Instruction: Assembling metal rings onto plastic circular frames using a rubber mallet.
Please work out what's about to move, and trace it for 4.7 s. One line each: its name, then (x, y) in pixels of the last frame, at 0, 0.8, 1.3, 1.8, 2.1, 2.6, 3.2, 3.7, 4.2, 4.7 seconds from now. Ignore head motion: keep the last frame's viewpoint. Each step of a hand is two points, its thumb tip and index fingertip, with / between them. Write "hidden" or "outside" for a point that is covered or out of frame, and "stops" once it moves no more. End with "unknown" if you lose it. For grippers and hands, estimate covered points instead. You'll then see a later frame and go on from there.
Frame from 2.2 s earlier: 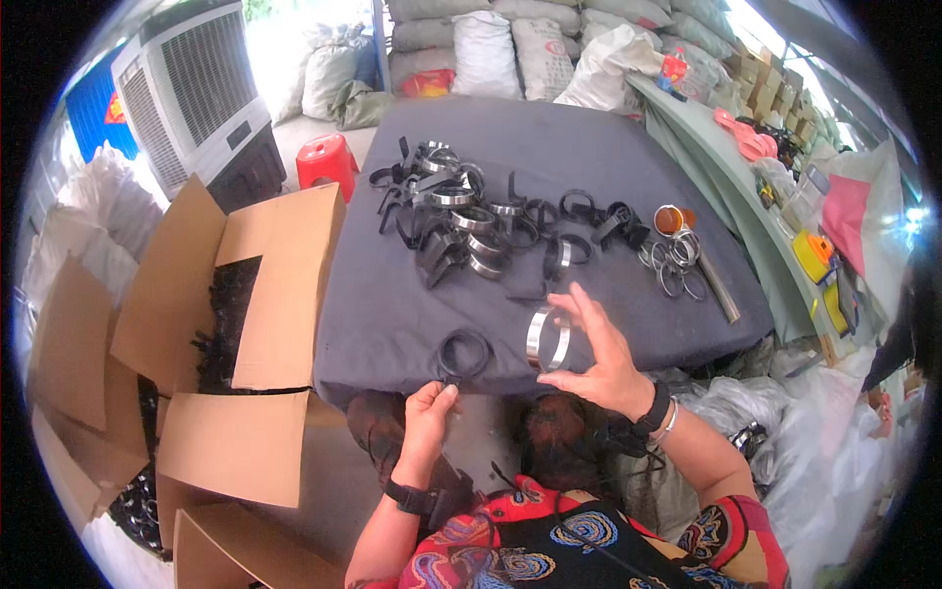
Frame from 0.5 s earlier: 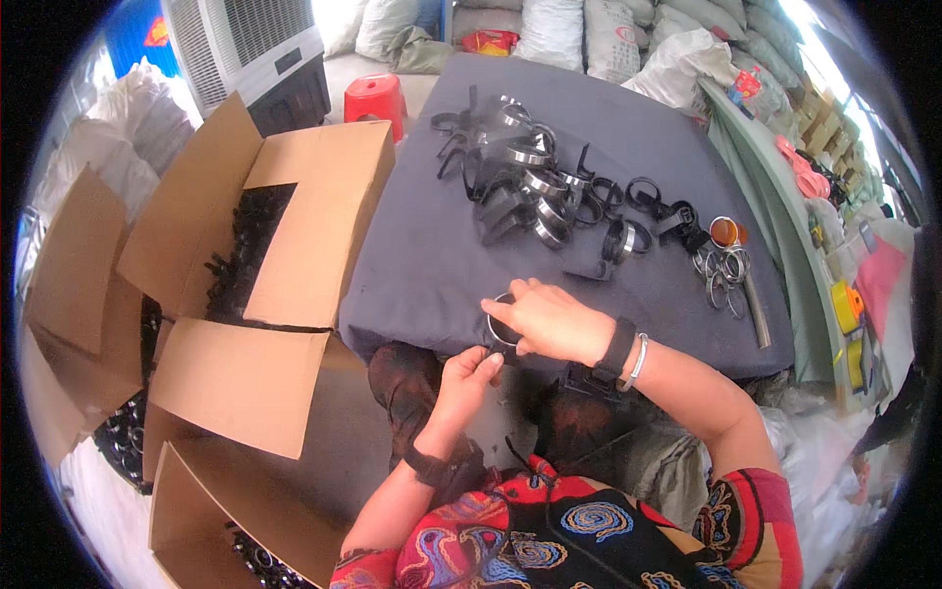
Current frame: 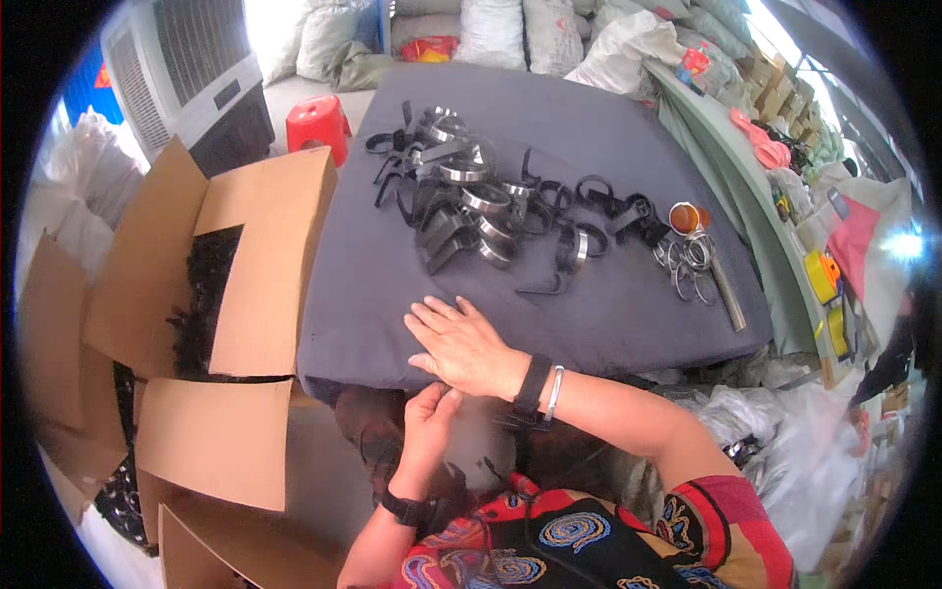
black plastic circular frame: (472, 338) (494, 294) (511, 200) stops
shiny metal ring: (473, 325) (494, 290) (506, 198) stops
black plastic circular frame: (595, 193) (595, 193) (602, 187) (610, 182) (648, 199) (540, 340) (465, 352) (470, 353) (474, 348) (469, 365)
shiny metal ring: hidden hidden hidden hidden hidden (703, 287) (636, 311) (630, 311) (586, 325) (472, 363)
left hand: (455, 390)/(463, 395) (437, 337)/(454, 345) (467, 321)/(460, 318) (475, 324)/(465, 322) (473, 325)/(462, 316) (506, 378)/(498, 388) (445, 386)/(446, 404) (449, 386)/(450, 405) (452, 382)/(452, 400) (458, 386)/(460, 403)
right hand: (417, 362)/(413, 315) (502, 322)/(479, 263) (542, 172)/(549, 166) (629, 171)/(624, 164) (652, 194)/(655, 182) (579, 314)/(578, 294) (639, 331)/(637, 328) (604, 316)/(630, 305) (583, 350)/(578, 296) (506, 368)/(453, 342)

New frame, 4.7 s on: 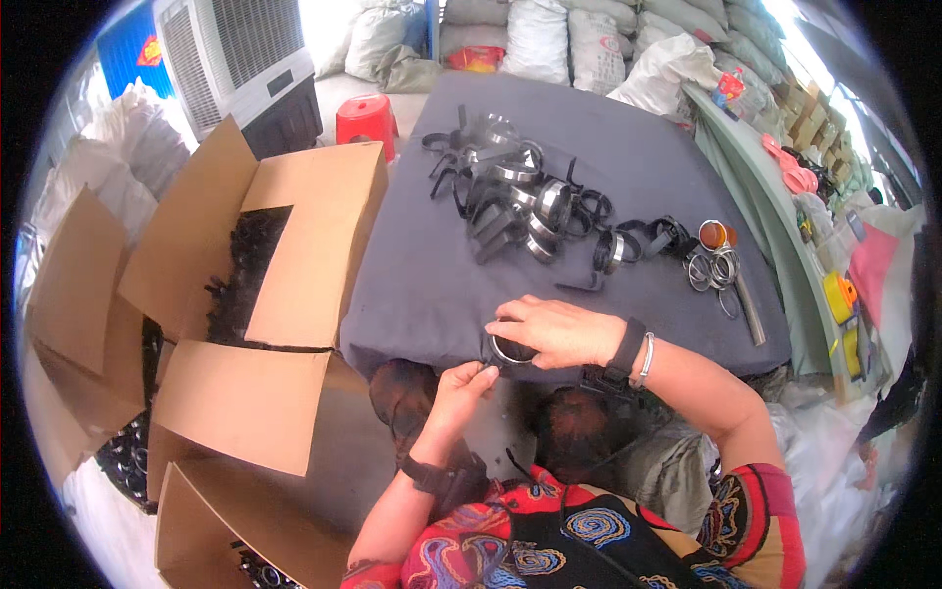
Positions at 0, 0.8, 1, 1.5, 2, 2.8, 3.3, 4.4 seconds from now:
black plastic circular frame: (506, 350) (525, 321) (530, 313) (544, 289) (580, 191) (585, 198) stops
shiny metal ring: (514, 342) (532, 312) (536, 304) (548, 284) (579, 188) (580, 196) stops
black plastic circular frame: (661, 236) (661, 236) (661, 236) (661, 236) (661, 236) (649, 223) (567, 330) (515, 337)
black plastic circular frame: hidden hidden hidden hidden hidden (651, 241) (659, 269) (659, 269)
left hand: (493, 370)/(493, 387) (491, 375)/(494, 385) (486, 373)/(493, 375) (456, 313)/(470, 308) (508, 312)/(499, 314) (509, 308)/(504, 308) (545, 331)/(549, 346) (496, 367)/(493, 366)
right hand: (541, 355)/(495, 326) (471, 352)/(462, 316) (466, 343)/(458, 301) (544, 322)/(523, 263) (598, 181)/(602, 182) (674, 233)/(672, 223) (599, 337)/(602, 316) (656, 236)/(663, 247)

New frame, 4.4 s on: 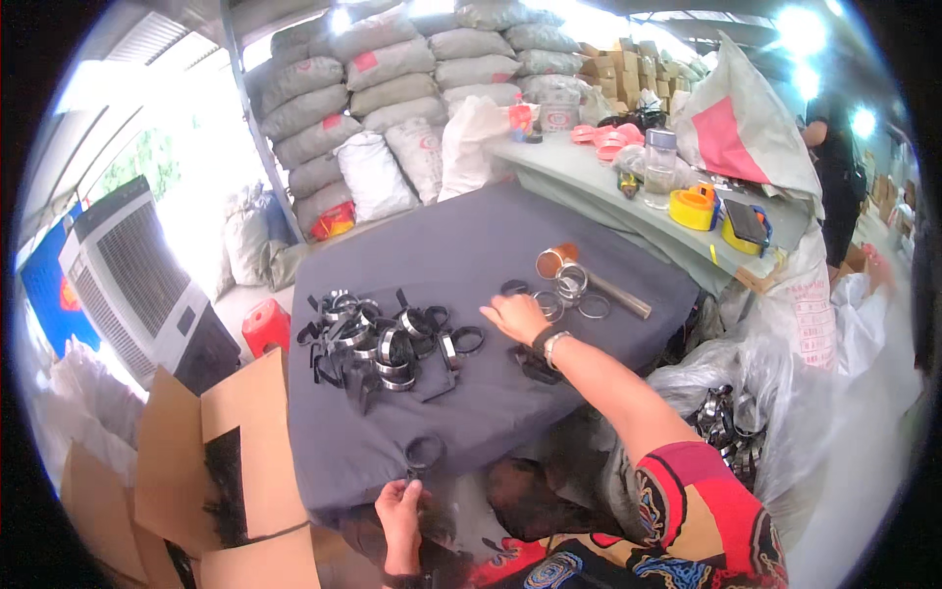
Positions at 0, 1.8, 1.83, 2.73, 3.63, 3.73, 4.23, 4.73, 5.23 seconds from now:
black plastic circular frame: (424, 454) (420, 462) (420, 461) (413, 455) (408, 464) (407, 466) (392, 432) (377, 392) (361, 347)
shiny metal ring: (593, 306) (454, 408) (449, 410) (447, 424) (391, 457) (390, 459) (394, 464) (398, 468) (361, 345)
left hand: (415, 483)/(414, 483) (417, 496)/(422, 501) (418, 495)/(423, 500) (418, 484)/(424, 493) (422, 483)/(428, 490) (423, 485)/(429, 491) (423, 487)/(429, 494) (419, 484)/(426, 491) (376, 437)/(372, 432)
right hand: (485, 311)/(502, 312) (492, 425)/(459, 377) (488, 429)/(455, 376) (466, 431)/(458, 399) (431, 468)/(394, 447) (416, 469)/(386, 445) (388, 471)/(373, 446) (400, 480)/(386, 449) (380, 366)/(362, 328)

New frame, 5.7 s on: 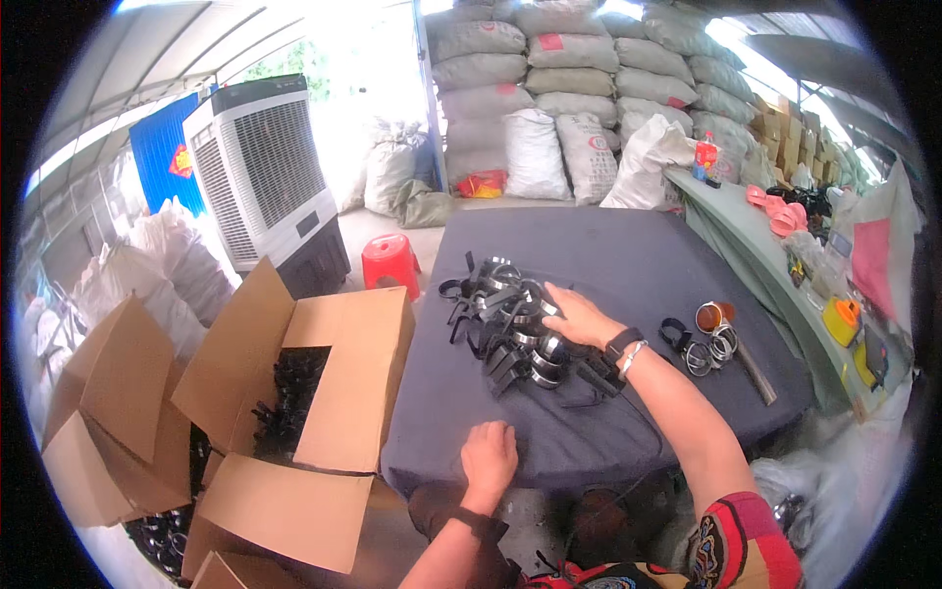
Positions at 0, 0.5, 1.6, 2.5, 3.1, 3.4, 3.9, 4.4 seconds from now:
black plastic circular frame: (536, 300) (566, 318) stops
shiny metal ring: (536, 297) (566, 315) stops
black plastic circular frame: (674, 333) (674, 333) (674, 333) (687, 316) (565, 428) (542, 438) (527, 454) (522, 455)
shiny metal ring: hidden hidden (708, 355) (713, 383) (713, 383) (713, 383) (702, 400) (720, 426)
left hand: (512, 430)/(506, 431) (539, 430)/(531, 434) (534, 430)/(525, 441) (544, 430)/(532, 440) (585, 456)/(589, 466) (532, 463)/(543, 481) (507, 483)/(512, 494) (504, 485)/(510, 498)
right hand: (548, 319)/(550, 283) (682, 371)/(686, 353) (712, 353)/(708, 360) (690, 343)/(692, 343) (722, 392)/(757, 370) (744, 391)/(743, 388) (684, 428)/(685, 425) (668, 469)/(666, 456)

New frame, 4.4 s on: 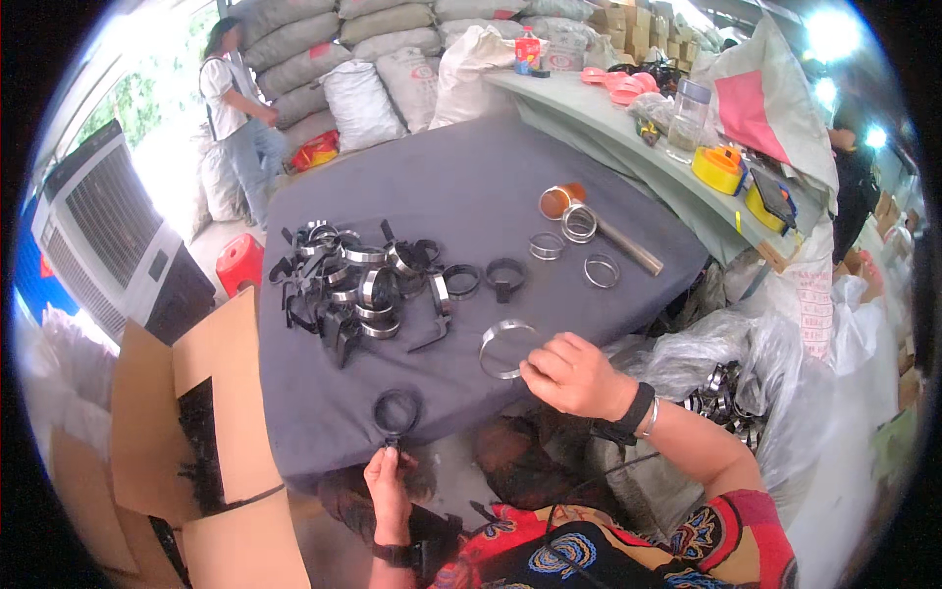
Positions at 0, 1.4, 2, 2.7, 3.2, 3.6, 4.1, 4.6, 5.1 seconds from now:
black plastic circular frame: (396, 412) (398, 411) (398, 413) (414, 407) hidden hidden hidden hidden (376, 259)
shiny metal ring: (509, 349) (488, 369) (485, 357) (391, 406) (388, 421) (390, 420) (384, 423) (379, 426) (375, 257)
left hand: (391, 450)/(405, 460) (391, 449)/(404, 457) (392, 449)/(404, 460) (405, 441)/(417, 453) (389, 449)/(399, 449) (391, 448)/(403, 453) (400, 454)/(410, 454) (395, 450)/(410, 457) (364, 401)/(364, 402)
right hand: (544, 383)/(533, 370) (520, 403)/(522, 396) (502, 369)/(488, 329) (434, 414)/(383, 402) (410, 431)/(384, 421) (414, 430)/(382, 419) (366, 444)/(350, 411) (367, 446)/(351, 411) (372, 276)/(364, 242)

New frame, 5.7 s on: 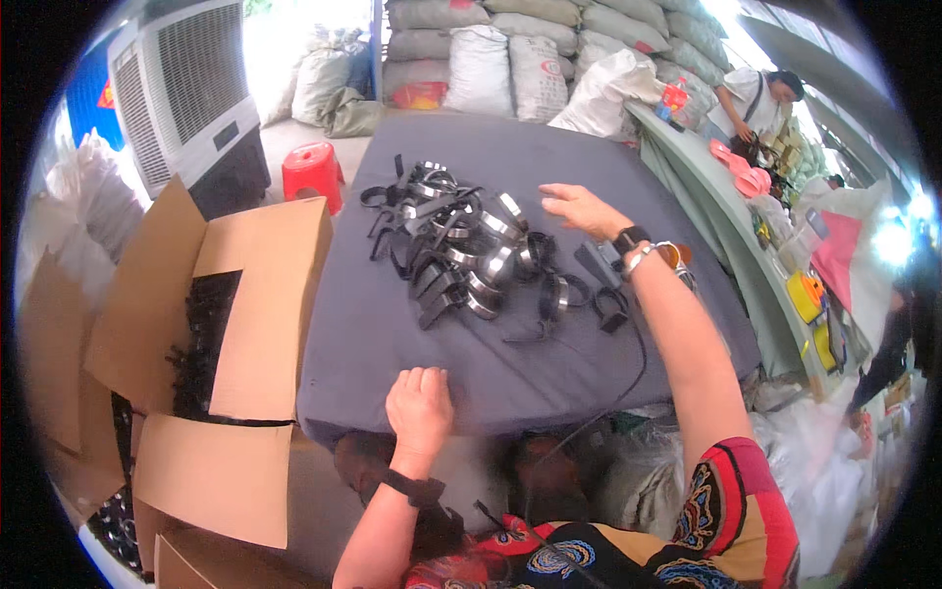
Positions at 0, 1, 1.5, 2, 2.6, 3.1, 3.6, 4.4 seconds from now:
black plastic circular frame: (609, 306) (594, 352) (471, 395) (473, 405) (496, 393) (482, 397) (439, 391) (465, 389)
shiny metal ring: (690, 343) (690, 343) (690, 343) (661, 335) (524, 454) (503, 452) (480, 439) (511, 439)
shiny metal ring: (693, 340) (693, 340) (693, 340) (665, 333) (538, 457) (522, 459) (627, 350) (683, 345)
left hand: (442, 375)/(437, 382) (446, 382)/(440, 383) (463, 432)/(466, 443) (475, 448)/(468, 448) (500, 438)/(503, 431) (492, 446)/(488, 428) (448, 438)/(448, 435) (464, 439)/(476, 441)
right hand: (543, 207)/(541, 195) (623, 367)/(619, 360) (628, 359)/(632, 350) (653, 353)/(673, 319) (532, 477)/(516, 426) (499, 474)/(497, 418) (595, 361)/(620, 311) (551, 400)/(529, 407)

